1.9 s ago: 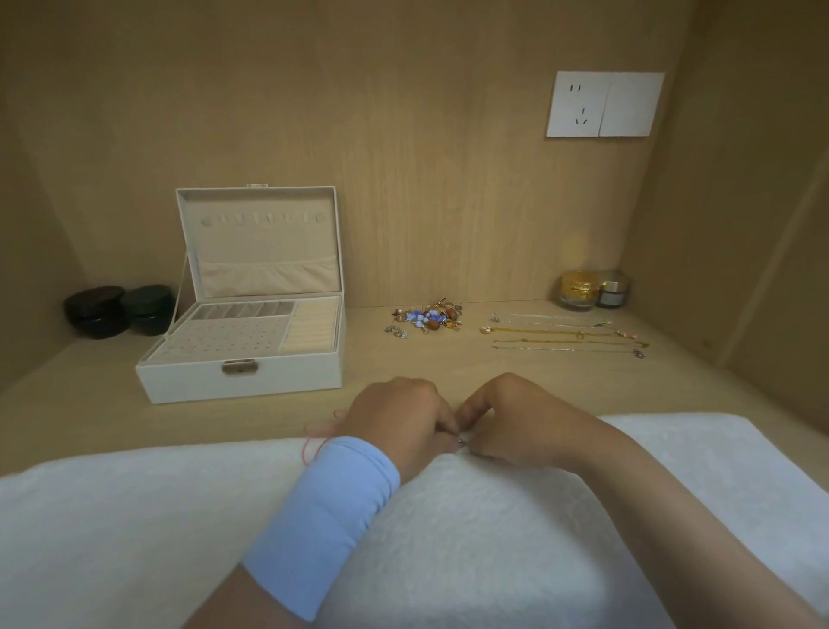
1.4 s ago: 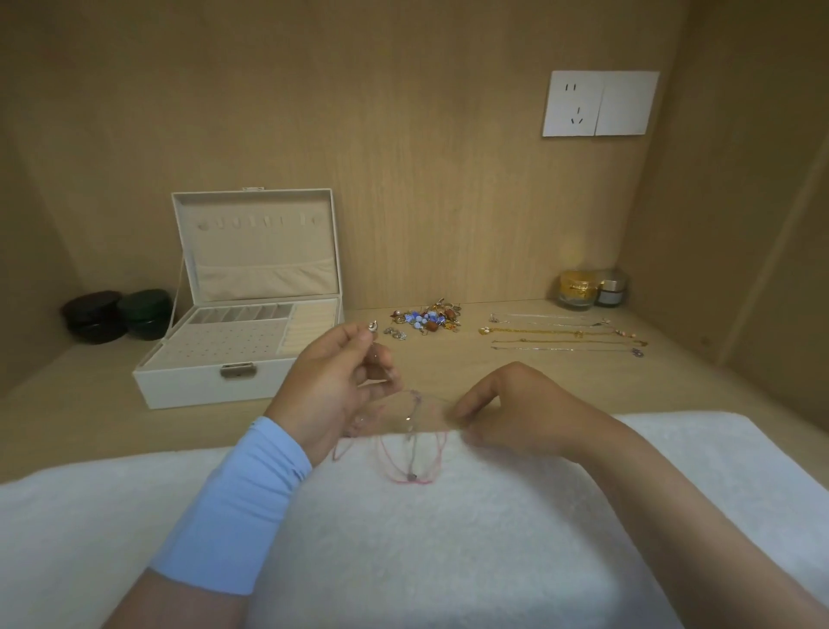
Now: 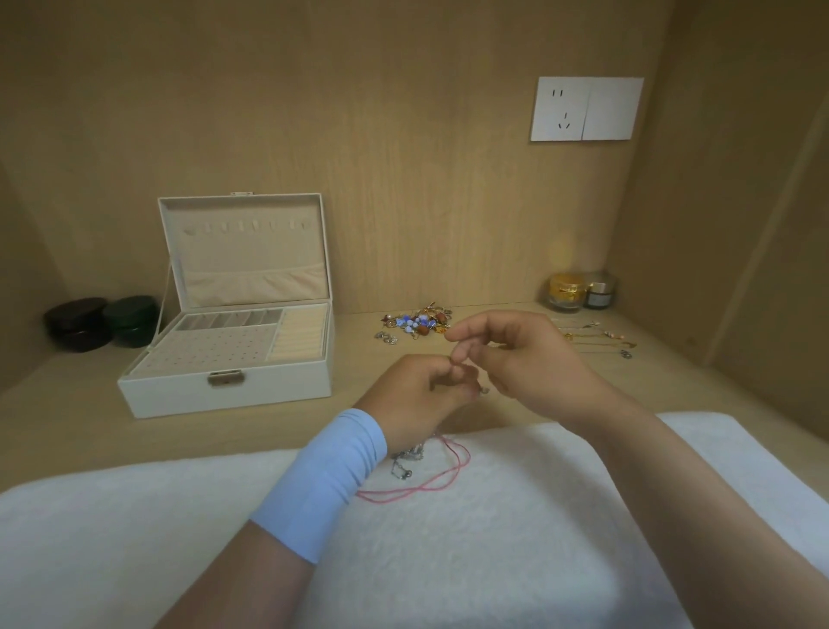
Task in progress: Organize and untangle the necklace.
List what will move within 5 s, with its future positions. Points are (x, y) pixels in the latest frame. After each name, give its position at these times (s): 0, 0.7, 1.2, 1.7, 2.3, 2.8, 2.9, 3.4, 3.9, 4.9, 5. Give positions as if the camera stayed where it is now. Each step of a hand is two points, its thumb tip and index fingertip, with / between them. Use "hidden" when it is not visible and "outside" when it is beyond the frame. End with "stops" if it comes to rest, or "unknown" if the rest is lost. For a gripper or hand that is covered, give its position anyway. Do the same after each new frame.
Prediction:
pink cord necklace: (434, 482) (434, 482) (429, 479) (402, 413) (412, 422) (440, 515) (445, 514) (416, 495) (414, 450) (433, 421) (435, 419)
left hand: (478, 388)/(480, 399) (417, 410)/(447, 415) (404, 481)/(401, 472) (357, 329)/(359, 338) (288, 382)/(289, 407) (408, 420)/(413, 414) (426, 428)/(424, 427) (382, 356)/(385, 361) (277, 304)/(279, 318) (417, 405)/(424, 375) (417, 403)/(418, 382)
right hand: (476, 344)/(451, 337) (513, 395)/(487, 416) (456, 435)/(426, 438) (434, 371)/(440, 395) (424, 360)/(417, 374) (431, 393)/(426, 409) (428, 410)/(425, 417) (411, 374)/(403, 398) (414, 378)/(429, 402) (399, 407)/(399, 422) (403, 401)/(406, 422)

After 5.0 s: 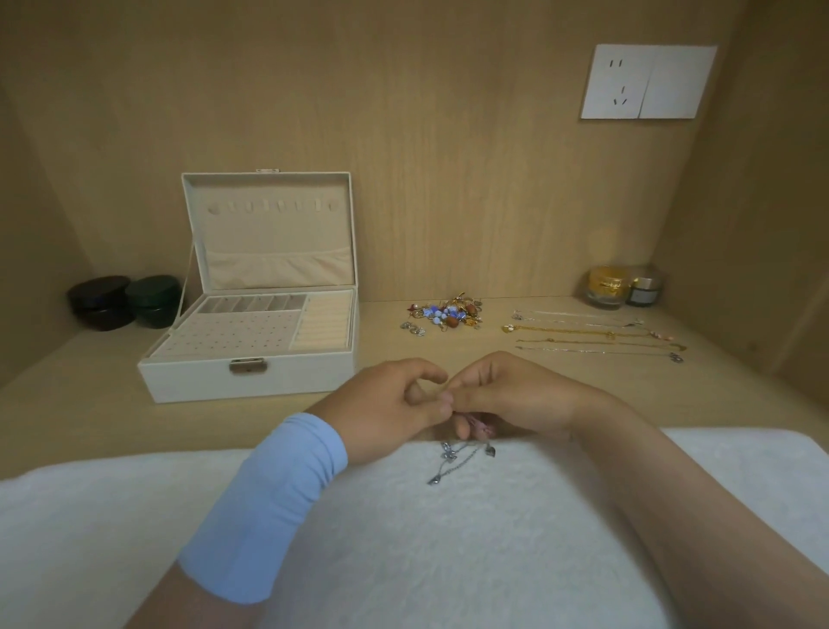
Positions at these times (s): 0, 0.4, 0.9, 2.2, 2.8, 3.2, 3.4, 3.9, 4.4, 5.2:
pink cord necklace: (471, 423) (435, 402) (423, 385) (404, 375) (406, 361) (407, 379) (414, 381) (405, 367) (409, 372) (399, 362)
silver necklace with ornate pendant: (447, 457) (446, 455) (440, 455) (431, 449) (424, 447) (424, 448) (423, 435) (402, 399) (400, 409) (395, 411)
left hand: (452, 404)/(453, 380) (417, 393)/(419, 406) (400, 373)/(405, 387) (395, 366)/(399, 381) (394, 364)/(399, 379) (399, 381)/(396, 397) (401, 380)/(401, 397) (388, 359)/(393, 381) (391, 364)/(394, 381) (386, 353)/(390, 369)
right hand: (437, 401)/(441, 424) (451, 410)/(439, 411) (446, 384)/(447, 396) (408, 375)/(416, 386) (405, 368)/(407, 378) (415, 370)/(423, 388) (434, 342)/(433, 367) (465, 343)/(481, 382) (438, 358)/(446, 379) (404, 370)/(409, 386)

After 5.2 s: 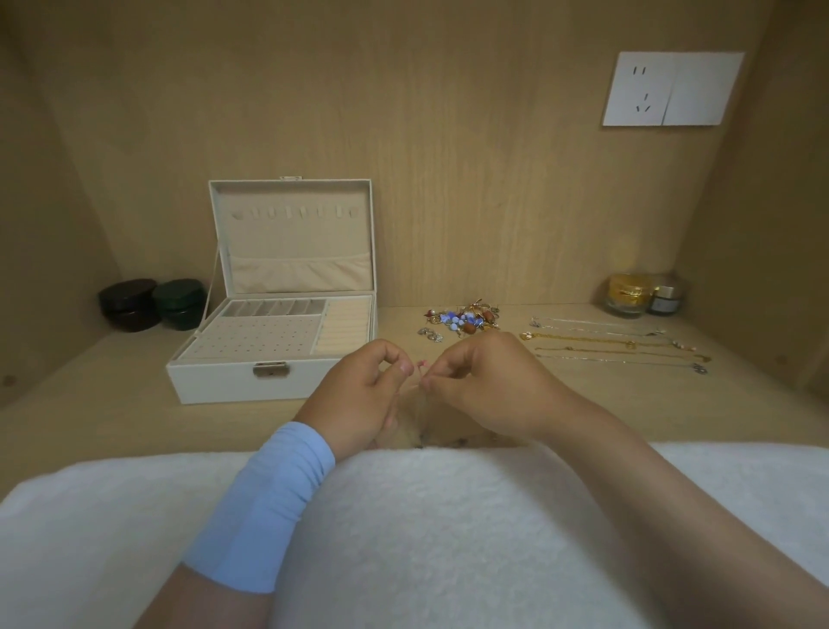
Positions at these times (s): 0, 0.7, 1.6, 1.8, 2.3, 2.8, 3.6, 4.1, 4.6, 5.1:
pink cord necklace: (420, 368) (386, 406) (392, 393) (381, 396) (360, 399) (369, 394) (391, 387) (412, 268) (475, 264) (556, 329)
silver necklace with ornate pendant: (417, 418) (430, 413) (439, 417) (437, 418) (492, 381) (496, 381) hidden hidden (503, 380) (503, 380)
thin necklace with heart pendant: hidden (485, 436) hidden hidden hidden (465, 401) (469, 426) (458, 416) stops
left hand: (406, 360)/(410, 375) (389, 357)/(417, 371) (386, 340)/(434, 317) (381, 343)/(427, 322) (362, 359)/(408, 340) (380, 370)/(407, 389) (404, 301)/(416, 320) (379, 166)/(388, 189) (408, 309)/(407, 322) (544, 305)/(534, 263)
right hand: (424, 377)/(429, 393) (484, 310)/(483, 317) (417, 356)/(416, 361) (419, 355)/(414, 361) (465, 292)/(461, 303) (473, 299)/(472, 305) (456, 387)/(447, 391) (422, 333)/(424, 357) (511, 292)/(512, 310) (530, 289)/(529, 309)

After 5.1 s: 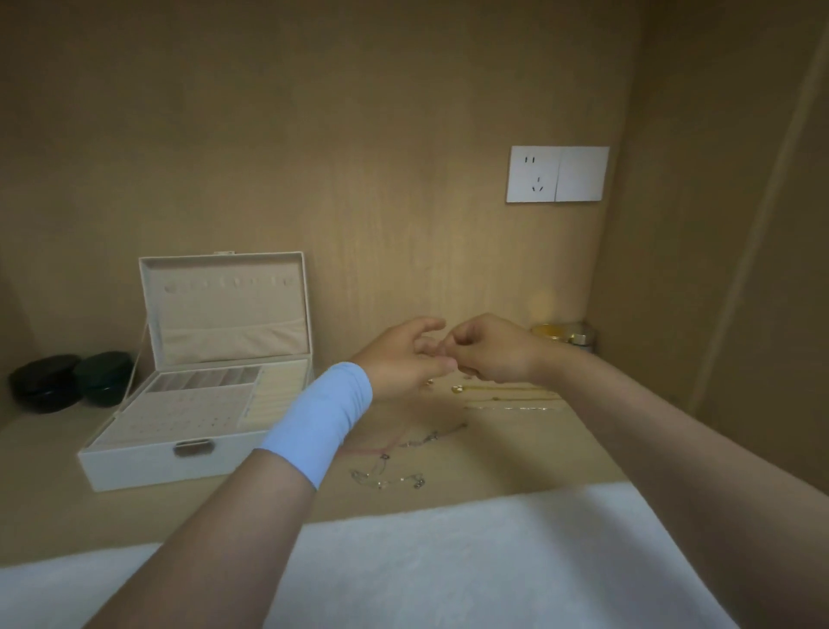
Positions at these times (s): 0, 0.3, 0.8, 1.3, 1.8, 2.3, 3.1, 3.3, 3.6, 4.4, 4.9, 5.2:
pink cord necklace: (402, 421) (476, 363) (517, 416) (531, 414) stops
silver necklace with ornate pendant: (427, 438) (427, 438) (427, 438) (427, 438) (435, 436) (432, 422) (399, 409) (422, 397) (488, 404) (557, 430) (535, 425) (535, 425)
left hand: (455, 368)/(448, 328) (443, 355)/(446, 372) (441, 405)/(445, 408) (426, 402)/(437, 403) (410, 437)/(407, 443) (422, 377)/(429, 380) (396, 389)/(392, 391) (401, 403)/(404, 404) (429, 423)/(440, 417) (461, 415)/(464, 423) (452, 416)/(463, 414) (394, 435)/(407, 440)
right hand: (444, 353)/(444, 371) (525, 351)/(524, 364) (588, 414)/(594, 421) (559, 400)/(541, 391) (466, 416)/(462, 414) (430, 346)/(432, 368) (467, 322)/(467, 349) (470, 339)/(466, 351) (535, 378)/(539, 383) (598, 424)/(596, 432) (584, 426)/(562, 427) (459, 430)/(447, 433)

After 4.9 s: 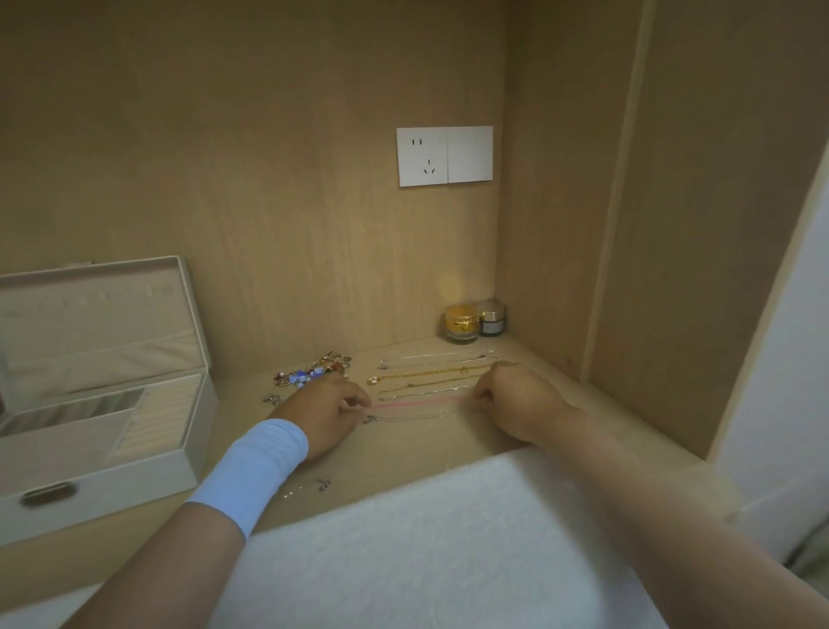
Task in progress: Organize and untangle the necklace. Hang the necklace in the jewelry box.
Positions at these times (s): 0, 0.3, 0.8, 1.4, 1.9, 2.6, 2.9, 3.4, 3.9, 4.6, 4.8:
thin necklace with heart pendant: (306, 488) (306, 488) (306, 488) (304, 476) (285, 445) (204, 362) (156, 360) (115, 351) (136, 345) (160, 344) (161, 338)
left hand: (360, 411)/(371, 407) (296, 440)/(309, 443) (268, 452)/(277, 450) (299, 439)/(299, 449) (217, 385)/(208, 415) (130, 279)/(146, 293) (133, 284)/(145, 297) (94, 297)/(105, 305) (103, 298)/(116, 308) (134, 291)/(132, 306) (134, 283)/(133, 310)
right hand: (491, 399)/(471, 404) (363, 425)/(351, 429) (287, 465)/(278, 462) (296, 405)/(294, 420) (314, 360)/(299, 361) (255, 403)/(240, 414) (162, 354)/(157, 337) (120, 269)/(105, 285) (135, 317)/(135, 315) (165, 285)/(163, 294) (165, 270)/(169, 277)

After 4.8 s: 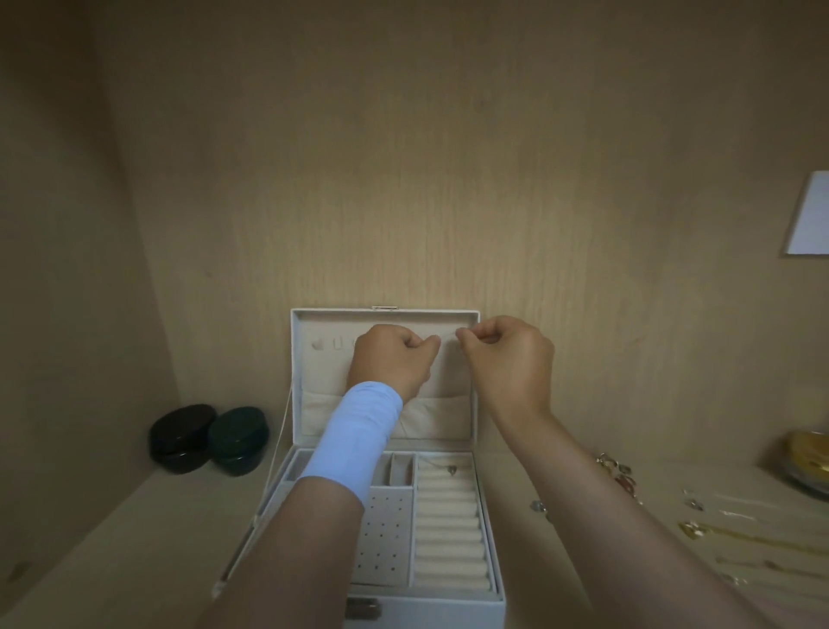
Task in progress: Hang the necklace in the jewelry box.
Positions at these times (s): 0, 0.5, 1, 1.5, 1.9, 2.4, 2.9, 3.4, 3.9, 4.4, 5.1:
thin necklace with heart pendant: (446, 405) (448, 392) (448, 380) (455, 382) (454, 376) (444, 380) (456, 359) (462, 370) stops
white jewelry box: (376, 467) (376, 467) (376, 467) (376, 467) (376, 467) (376, 467) (376, 467) (376, 467) (374, 476) (411, 521) (434, 537)
left hand: (432, 337)/(428, 368) (439, 369)/(436, 392) (444, 408)/(453, 423) (464, 415)/(467, 418) (456, 387)/(465, 391) (423, 414)/(422, 390) (428, 413)/(424, 399) (439, 441)/(432, 406) (374, 547)/(367, 490) outside/(433, 544) (628, 545)/(640, 528)
right hand: (465, 327)/(468, 336) (461, 380)/(462, 389) (445, 390)/(435, 410) (463, 369)/(455, 377) (443, 410)/(445, 429) (449, 348)/(443, 359) (453, 391)/(445, 390) (462, 426)/(449, 404) (402, 624)/(435, 494) outside/(507, 554) (647, 560)/(666, 569)

